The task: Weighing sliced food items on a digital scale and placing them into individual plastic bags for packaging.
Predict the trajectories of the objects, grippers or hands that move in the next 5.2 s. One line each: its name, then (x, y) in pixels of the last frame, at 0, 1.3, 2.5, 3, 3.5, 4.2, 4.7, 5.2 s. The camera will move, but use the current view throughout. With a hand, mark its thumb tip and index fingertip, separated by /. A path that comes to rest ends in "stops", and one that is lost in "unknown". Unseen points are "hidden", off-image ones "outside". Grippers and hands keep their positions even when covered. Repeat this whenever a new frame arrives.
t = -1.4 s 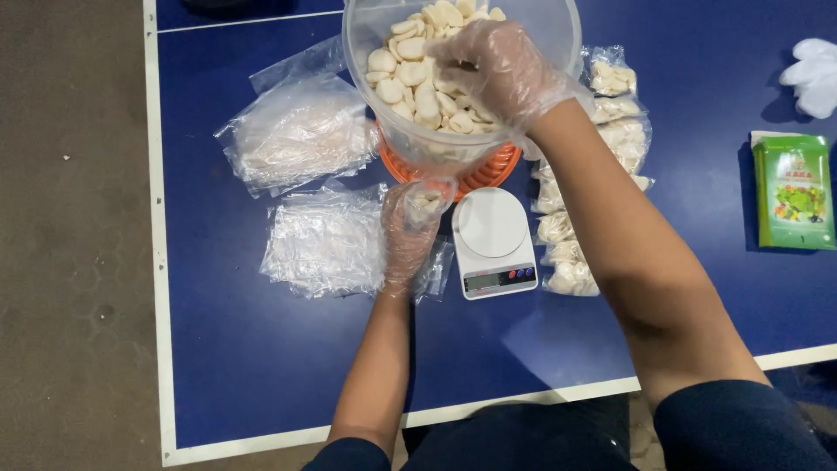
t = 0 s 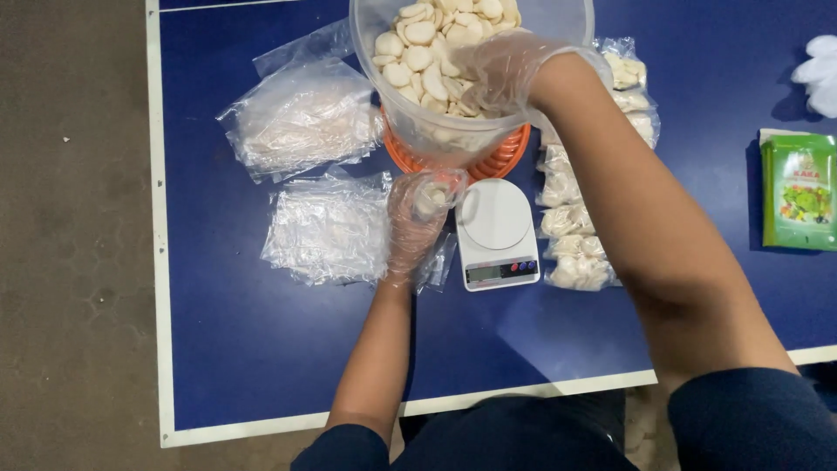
clear plastic bag of pale food slices: (435, 196) (475, 193) (564, 355) (561, 361) (523, 315) (531, 285) (514, 233) (506, 228)
left hand: (446, 197)/(431, 177) (454, 215)/(442, 182) (551, 376)/(577, 308) (560, 400)/(575, 339) (542, 319)/(521, 287) (530, 275)/(540, 262) (512, 235)/(488, 204) (494, 226)/(479, 205)
right hand: (498, 47)/(470, 81) (494, 208)/(501, 204) (605, 353)/(578, 332) (569, 369)/(588, 340) (536, 303)/(526, 281) (533, 275)/(527, 259) (532, 249)/(524, 219) (531, 222)/(537, 216)

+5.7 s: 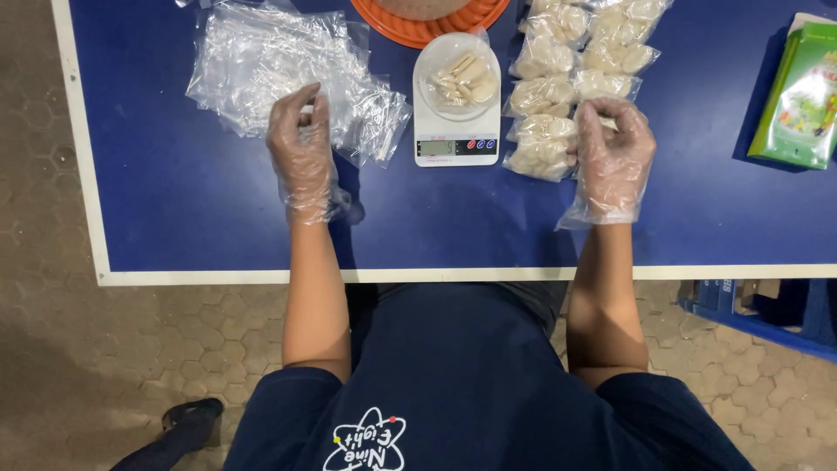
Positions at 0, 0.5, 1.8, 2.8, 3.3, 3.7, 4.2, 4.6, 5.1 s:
clear plastic bag of pale food slices: (460, 79) (460, 79) (447, 120) (485, 164) (512, 157) (496, 169) (470, 152) (467, 150) (461, 148)
left hand: (324, 99)/(319, 86) (354, 97)/(351, 85) (450, 152)/(434, 55) (452, 155)/(444, 85) (466, 152)/(471, 101) (487, 159)/(489, 112) (448, 144)/(446, 111) (451, 143)/(450, 109) (439, 142)/(436, 109)
right hand: (582, 105)/(583, 109) (538, 142)/(535, 141) (479, 160)/(481, 125) (605, 147)/(657, 9) (650, 102)/(657, 87) (549, 167)/(548, 94) (744, 85)/(719, 66) (553, 217)/(547, 179) (657, 200)/(658, 150)

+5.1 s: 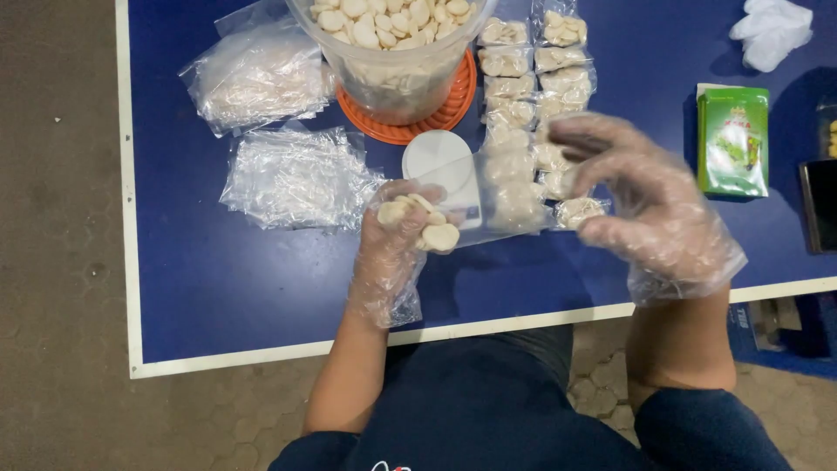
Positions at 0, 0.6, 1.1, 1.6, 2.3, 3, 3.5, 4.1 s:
clear plastic bag of pale food slices: (442, 216) (449, 213) (466, 202) (456, 205) (458, 205) (461, 217) (475, 230) (477, 227)
left hand: (423, 212)/(419, 190) (433, 218)/(419, 196) (432, 217)/(412, 169) (464, 196)/(451, 184) (451, 194)/(451, 184) (446, 201)/(458, 187) (458, 215)/(465, 214) (448, 220)/(444, 225)
right hand: (578, 230)/(572, 196) (558, 201)/(553, 194) (498, 197)/(498, 185) (467, 209)/(471, 157) (459, 192)/(462, 186) (469, 208)/(462, 191) (497, 210)/(477, 201) (489, 229)/(483, 214)

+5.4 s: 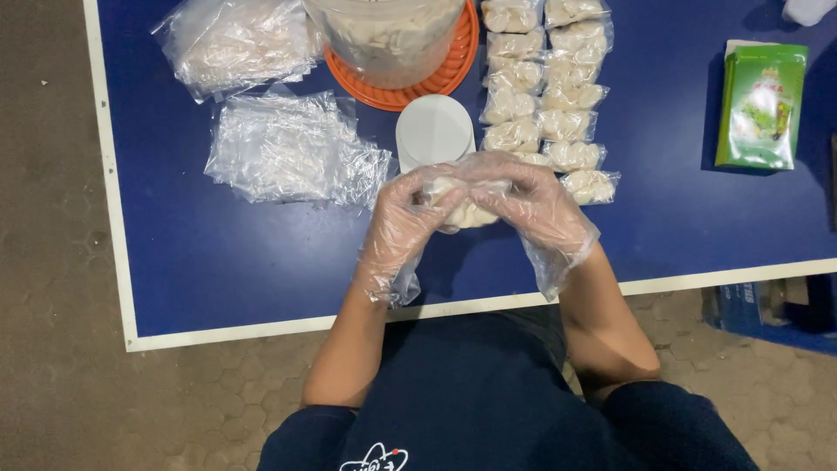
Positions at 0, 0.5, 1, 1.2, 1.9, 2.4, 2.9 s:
clear plastic bag of pale food slices: (464, 204) (463, 216) (518, 233) (521, 230) (518, 193) stops
left hand: (469, 195)/(458, 179) (461, 197)/(457, 187) (523, 241)/(515, 221) (520, 242)/(508, 216) (506, 212)/(494, 185) (517, 222)/(512, 200) (522, 219)/(528, 208)
right hand: (469, 198)/(461, 176) (444, 238)/(445, 192) (523, 236)/(524, 218) (525, 243)/(531, 218) (527, 199)/(538, 204) (576, 202)/(610, 181) (561, 184)/(592, 147)

